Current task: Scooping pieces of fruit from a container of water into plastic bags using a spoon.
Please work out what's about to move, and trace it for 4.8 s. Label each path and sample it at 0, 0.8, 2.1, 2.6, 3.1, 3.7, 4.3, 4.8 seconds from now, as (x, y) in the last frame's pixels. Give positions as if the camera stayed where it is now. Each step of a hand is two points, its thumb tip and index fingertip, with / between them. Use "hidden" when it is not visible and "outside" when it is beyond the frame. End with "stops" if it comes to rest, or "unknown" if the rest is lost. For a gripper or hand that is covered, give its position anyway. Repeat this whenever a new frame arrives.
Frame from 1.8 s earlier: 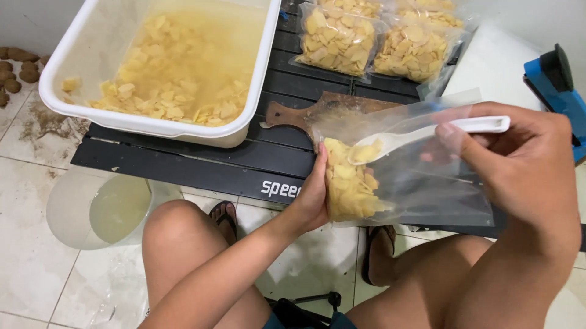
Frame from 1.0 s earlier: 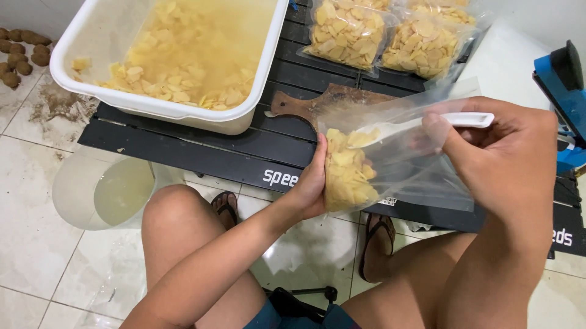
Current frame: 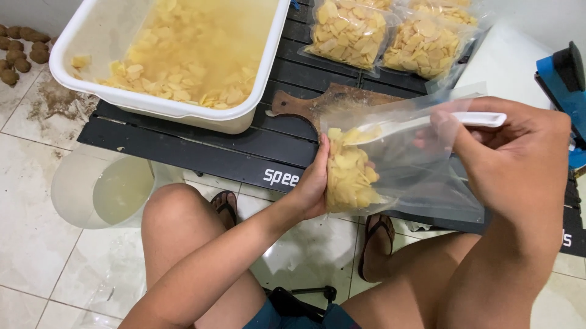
white plastic spoon: (421, 122) (423, 133) (432, 130) (415, 137) (434, 136) (471, 136) (442, 141) (425, 139)
clear plastic bag partly filled with fruit slices: (392, 157) (390, 158) (395, 163) (395, 165) (394, 159) (388, 152) (380, 142) (378, 141)
left hand: (321, 136)/(365, 149) (328, 138)/(367, 149) (331, 141)/(366, 157) (331, 141)/(366, 160) (325, 139)/(364, 152) (316, 151)/(345, 145) (315, 149)/(335, 135) (312, 149)/(333, 134)
right hand: (438, 119)/(442, 111) (436, 136)/(443, 120) (454, 129)/(451, 114) (433, 138)/(434, 126) (455, 138)/(452, 121) (517, 128)/(513, 114) (485, 116)/(469, 121) (463, 117)/(449, 119)

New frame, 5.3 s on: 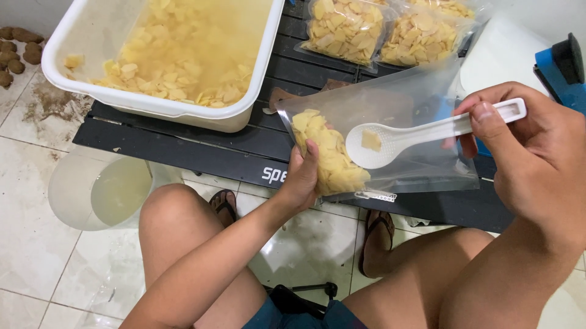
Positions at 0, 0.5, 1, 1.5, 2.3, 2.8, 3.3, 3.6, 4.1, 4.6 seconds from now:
white plastic spoon: (432, 131) (436, 131) (436, 128) (438, 125) (439, 125) (434, 124) (424, 125) (420, 125) (438, 122) (433, 118)
right hand: (478, 105)/(461, 109) (488, 102)/(469, 106) (486, 102)/(471, 105) (487, 99)/(473, 102) (487, 98)/(473, 98) (477, 96)/(463, 103) (460, 99)/(450, 101) (453, 99)/(443, 105) (485, 96)/(471, 97) (480, 99)/(467, 97)

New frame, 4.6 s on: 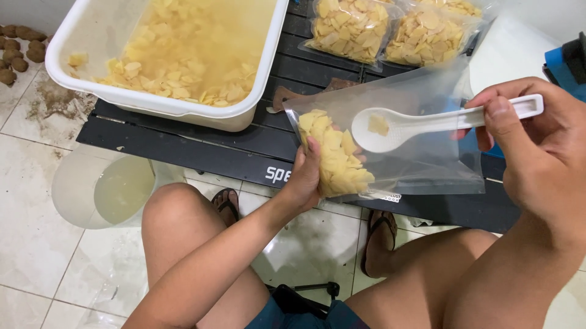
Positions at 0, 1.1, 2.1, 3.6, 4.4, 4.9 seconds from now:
white plastic spoon: (441, 122) (421, 134) (449, 140) (443, 135) (447, 134) (441, 134)
right hand: (489, 103)/(476, 101) (454, 123)/(450, 117) (495, 125)/(487, 126) (484, 120)/(478, 119) (489, 120)/(485, 114) (481, 121)/(475, 117)

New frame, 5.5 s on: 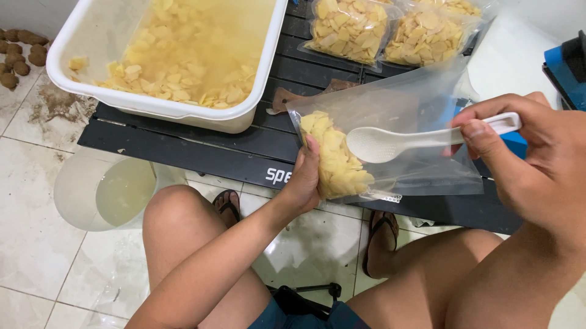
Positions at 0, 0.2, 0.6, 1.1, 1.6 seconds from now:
white plastic spoon: (430, 139) (428, 138) (431, 138) (432, 155) (423, 162)
right hand: (467, 124)/(461, 119) (462, 123)/(456, 117) (471, 123)/(463, 119) (477, 135)/(465, 132) (463, 138)/(454, 136)

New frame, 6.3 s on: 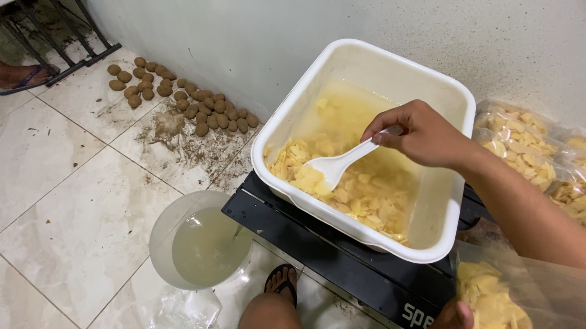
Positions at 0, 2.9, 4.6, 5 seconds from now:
white plastic spoon: (355, 154) (355, 169) outside outside
clear plastic bag partly filled with fruit slices: hidden (519, 300) outside (549, 317)
right hand: (382, 138)/(368, 143) (383, 162)/(372, 163) outside outside

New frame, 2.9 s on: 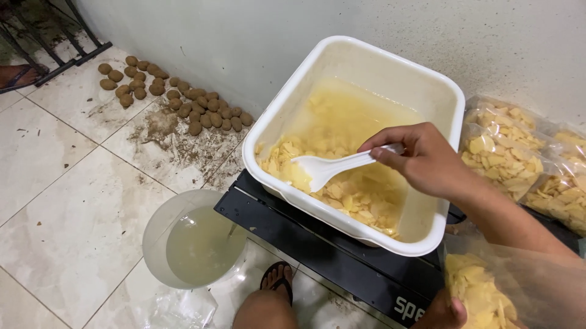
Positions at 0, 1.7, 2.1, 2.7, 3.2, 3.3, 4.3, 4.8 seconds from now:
white plastic spoon: (348, 163) outside outside outside outside outside outside outside
clear plastic bag partly filled with fruit slices: (511, 288) (569, 326) (539, 303) (555, 315) (552, 311) (551, 310) (535, 292) (531, 288)
left hand: (460, 303)/(470, 274) (453, 291)/(490, 290) (443, 272)/(485, 280) (458, 272)/(492, 277) (450, 266)/(499, 282) (449, 266)/(499, 281) (441, 262)/(494, 272) (440, 261)/(483, 266)
right hand: (376, 155)/(365, 156) outside outside outside outside outside outside outside

